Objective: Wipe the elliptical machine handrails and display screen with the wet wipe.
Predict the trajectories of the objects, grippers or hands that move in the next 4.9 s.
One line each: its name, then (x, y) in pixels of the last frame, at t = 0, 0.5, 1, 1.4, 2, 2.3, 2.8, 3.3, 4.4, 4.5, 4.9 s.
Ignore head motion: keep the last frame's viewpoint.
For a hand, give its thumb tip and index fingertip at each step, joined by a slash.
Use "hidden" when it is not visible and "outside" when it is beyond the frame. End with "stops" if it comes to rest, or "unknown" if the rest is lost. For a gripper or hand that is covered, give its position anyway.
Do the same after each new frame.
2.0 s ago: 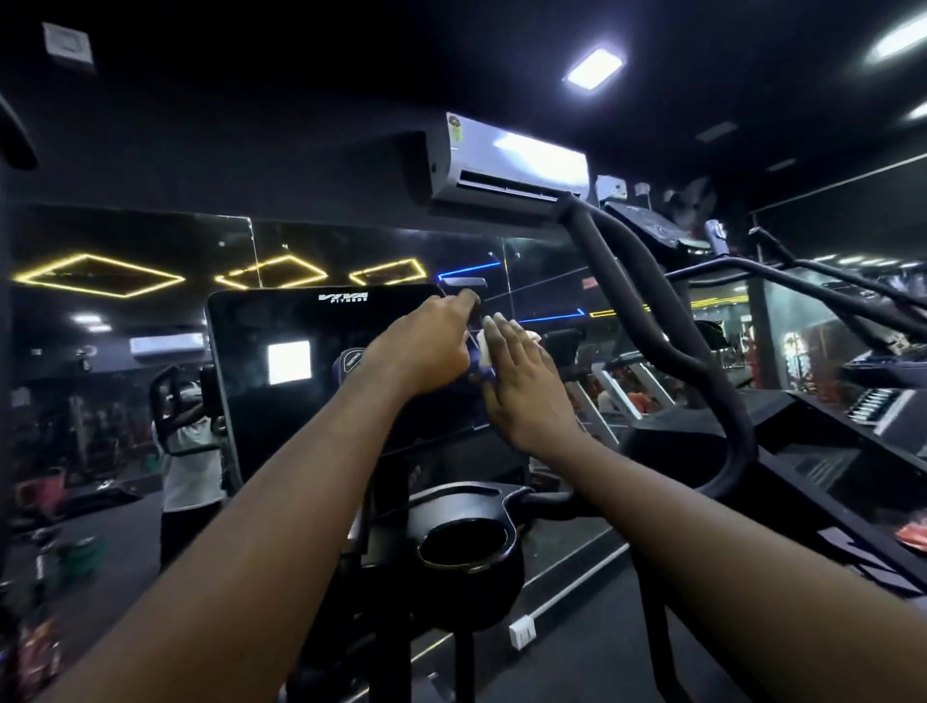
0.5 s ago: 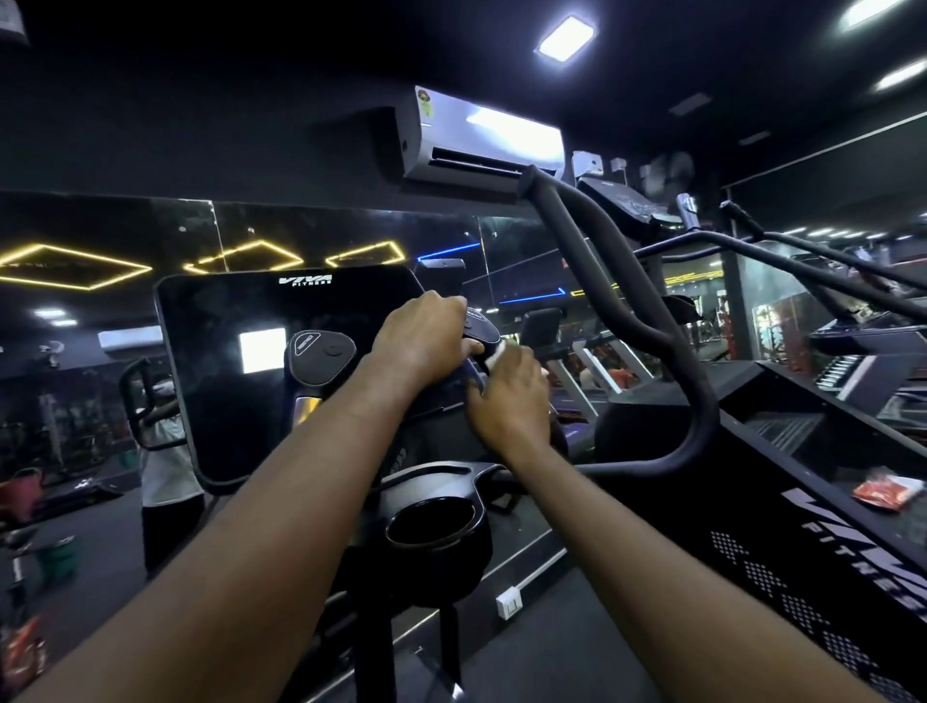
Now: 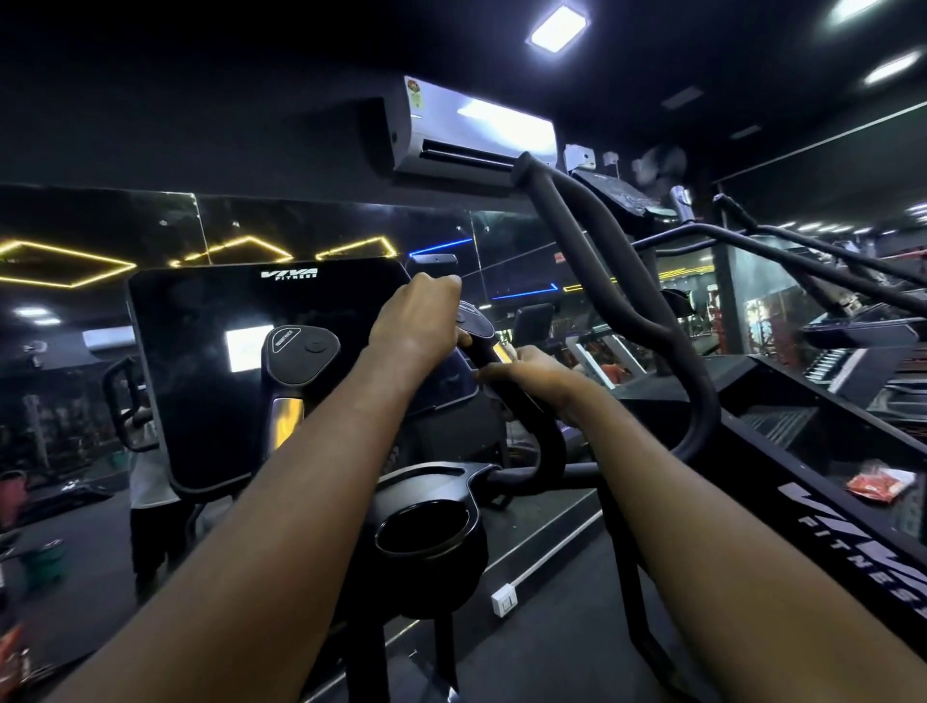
white wet wipe: (514, 354) (547, 416) (572, 454) (569, 452) (595, 610) outside outside outside (476, 456) (435, 497) (363, 559)
left hand: (457, 331)/(449, 307) (461, 333)/(459, 303) (472, 328)/(462, 300) (467, 334)/(468, 307) (498, 523)/(484, 526) outside outside outside (396, 332)/(387, 319) (372, 367)/(340, 321) (327, 402)/(326, 320)
right hand: (474, 378)/(487, 384) (515, 434)/(543, 410) (521, 447)/(533, 450) (527, 461)/(537, 455) (602, 608)/(596, 619) outside outside outside (485, 469)/(453, 464) (444, 502)/(424, 500) (358, 580)/(391, 520)

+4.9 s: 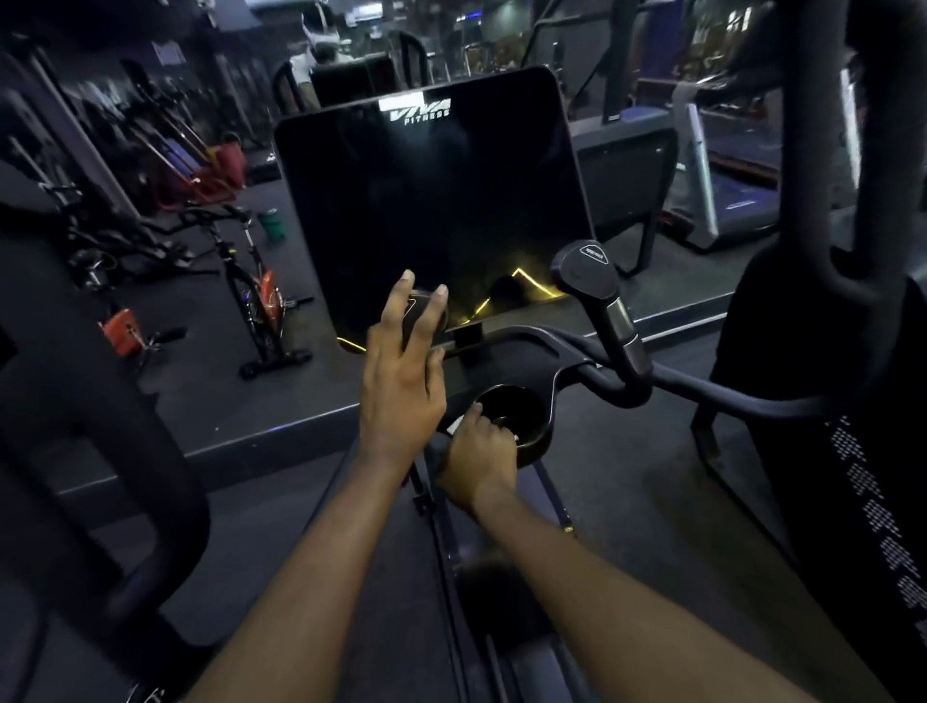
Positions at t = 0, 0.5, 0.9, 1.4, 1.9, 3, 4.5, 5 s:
white wet wipe: (456, 426) (481, 435) (470, 414) (471, 406) hidden (586, 399) (449, 433) (462, 384)
left hand: (433, 350)/(435, 286) (428, 354)/(433, 291) (425, 355)/(432, 291) (425, 355)/(431, 293) (428, 353)/(430, 295) (429, 352)/(431, 295) (437, 355)/(381, 294) (438, 355)/(385, 294)
right hand: (451, 442)/(481, 400) (470, 460)/(497, 435) (431, 458)/(475, 427) (430, 413)/(467, 418) (436, 442)/(485, 434) (577, 424)/(589, 394) (451, 449)/(442, 401) (417, 424)/(406, 386)

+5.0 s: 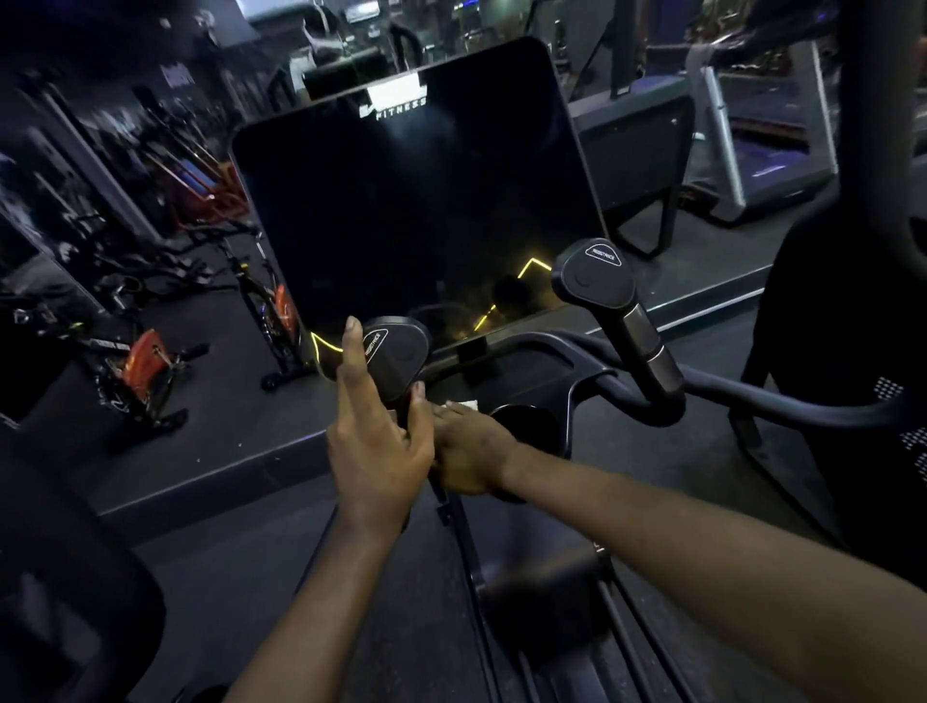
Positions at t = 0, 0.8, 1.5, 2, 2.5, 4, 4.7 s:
white wet wipe: (463, 407) (457, 402) (531, 347) (561, 362) (586, 363) (447, 119) (516, 52)
left hand: (422, 388)/(352, 324) (421, 391)/(353, 330) (417, 388)/(347, 328) (418, 387)/(348, 326) (416, 389)/(348, 330) (360, 127)/(341, 80) (348, 117)/(346, 79)
right hand: (415, 456)/(402, 412) (439, 421)/(444, 388) (469, 365)/(493, 336) (502, 379)/(556, 346) (526, 379)/(587, 359) (394, 166)/(426, 115) (432, 61)/(505, 40)

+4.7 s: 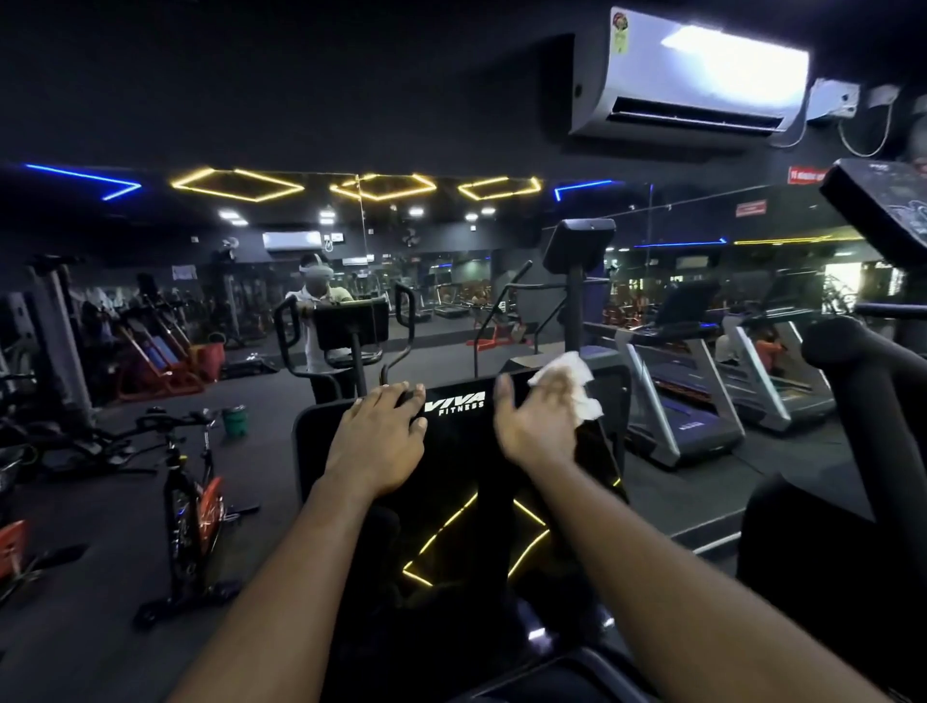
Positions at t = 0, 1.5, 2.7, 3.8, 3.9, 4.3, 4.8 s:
white wet wipe: (569, 384) (445, 435) (345, 471) (434, 447) (424, 489) (476, 462) (565, 415)
left hand: (420, 413)/(420, 379) (323, 481)/(292, 423) (282, 581)/(285, 500) (328, 554)/(308, 476) (337, 537)/(315, 462) (368, 532)/(337, 468) (367, 536)/(333, 471)
right hand: (501, 381)/(555, 369) (423, 496)/(428, 427) (337, 531)/(317, 475) (387, 499)/(408, 439) (397, 560)/(401, 483) (436, 506)/(464, 450) (523, 408)/(556, 398)

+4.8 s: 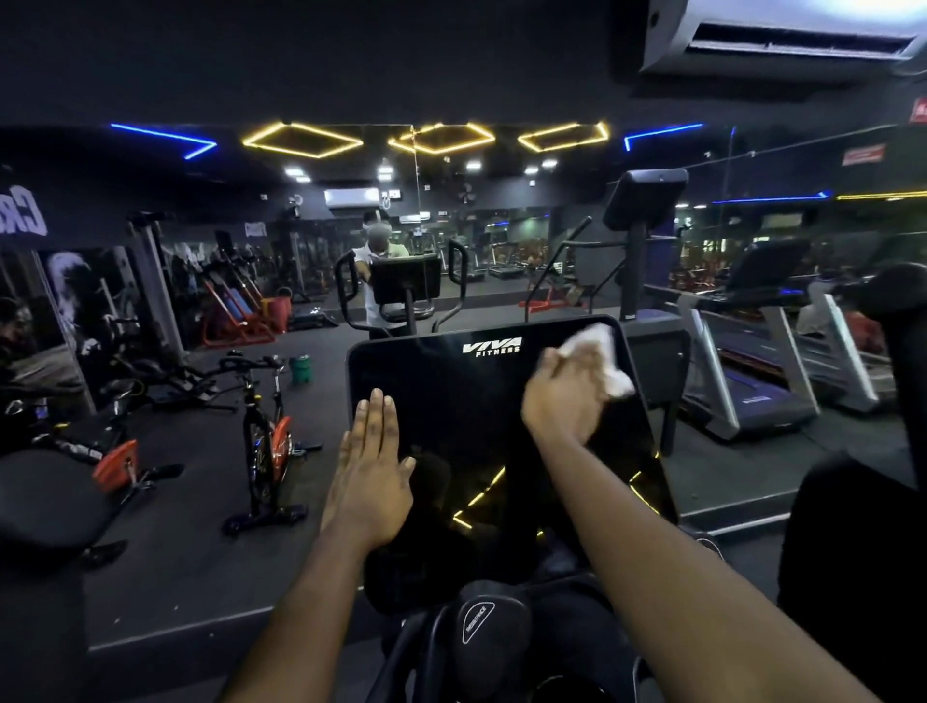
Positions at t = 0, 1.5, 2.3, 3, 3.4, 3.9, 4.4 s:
white wet wipe: (598, 362) (542, 432) (507, 394) (398, 485) (433, 492) (509, 516) (619, 535)
left hand: (407, 456)/(379, 398) (409, 457)/(379, 401) (407, 456)/(379, 399) (342, 502)/(354, 451) (337, 507)/(350, 448) (365, 510)/(354, 445) (414, 506)/(356, 450)
right hand: (556, 354)/(591, 347) (511, 463)/(529, 424) (472, 429)/(494, 387) (419, 527)/(384, 497) (444, 534)/(416, 500) (480, 572)/(494, 517) (558, 526)/(612, 518)

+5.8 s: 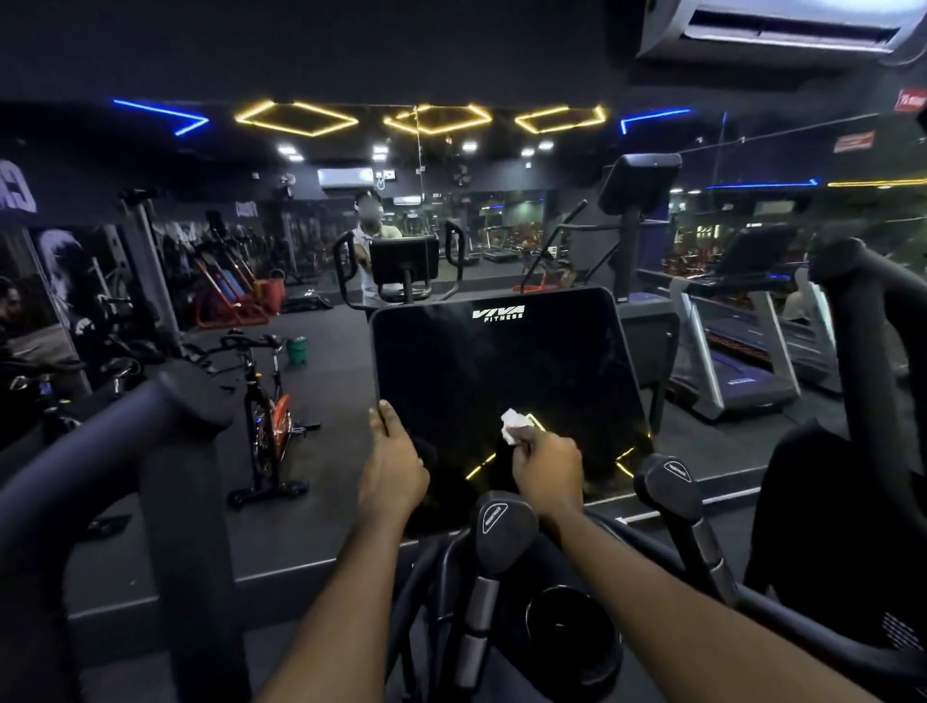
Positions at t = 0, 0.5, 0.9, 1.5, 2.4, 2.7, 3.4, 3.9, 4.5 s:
white wet wipe: (516, 426) (513, 484) outside (402, 689) (388, 430) (388, 431) (398, 306) (505, 304) (554, 299)
left hand: (414, 460)/(378, 404) (433, 465)/(444, 451) (414, 685)/(418, 650) (361, 675)/(370, 668) (387, 432)/(372, 418) (387, 434)/(378, 425) (387, 311)/(395, 316) (497, 293)/(494, 301) (547, 304)/(557, 254)
right hand: (524, 444)/(512, 428) (548, 459)/(527, 451) (461, 635)/(439, 662) (467, 643)/(468, 637) (470, 489)/(471, 496) (530, 420)/(527, 467) (601, 456)/(625, 468) (609, 459)/(622, 480) (604, 432)/(609, 446)

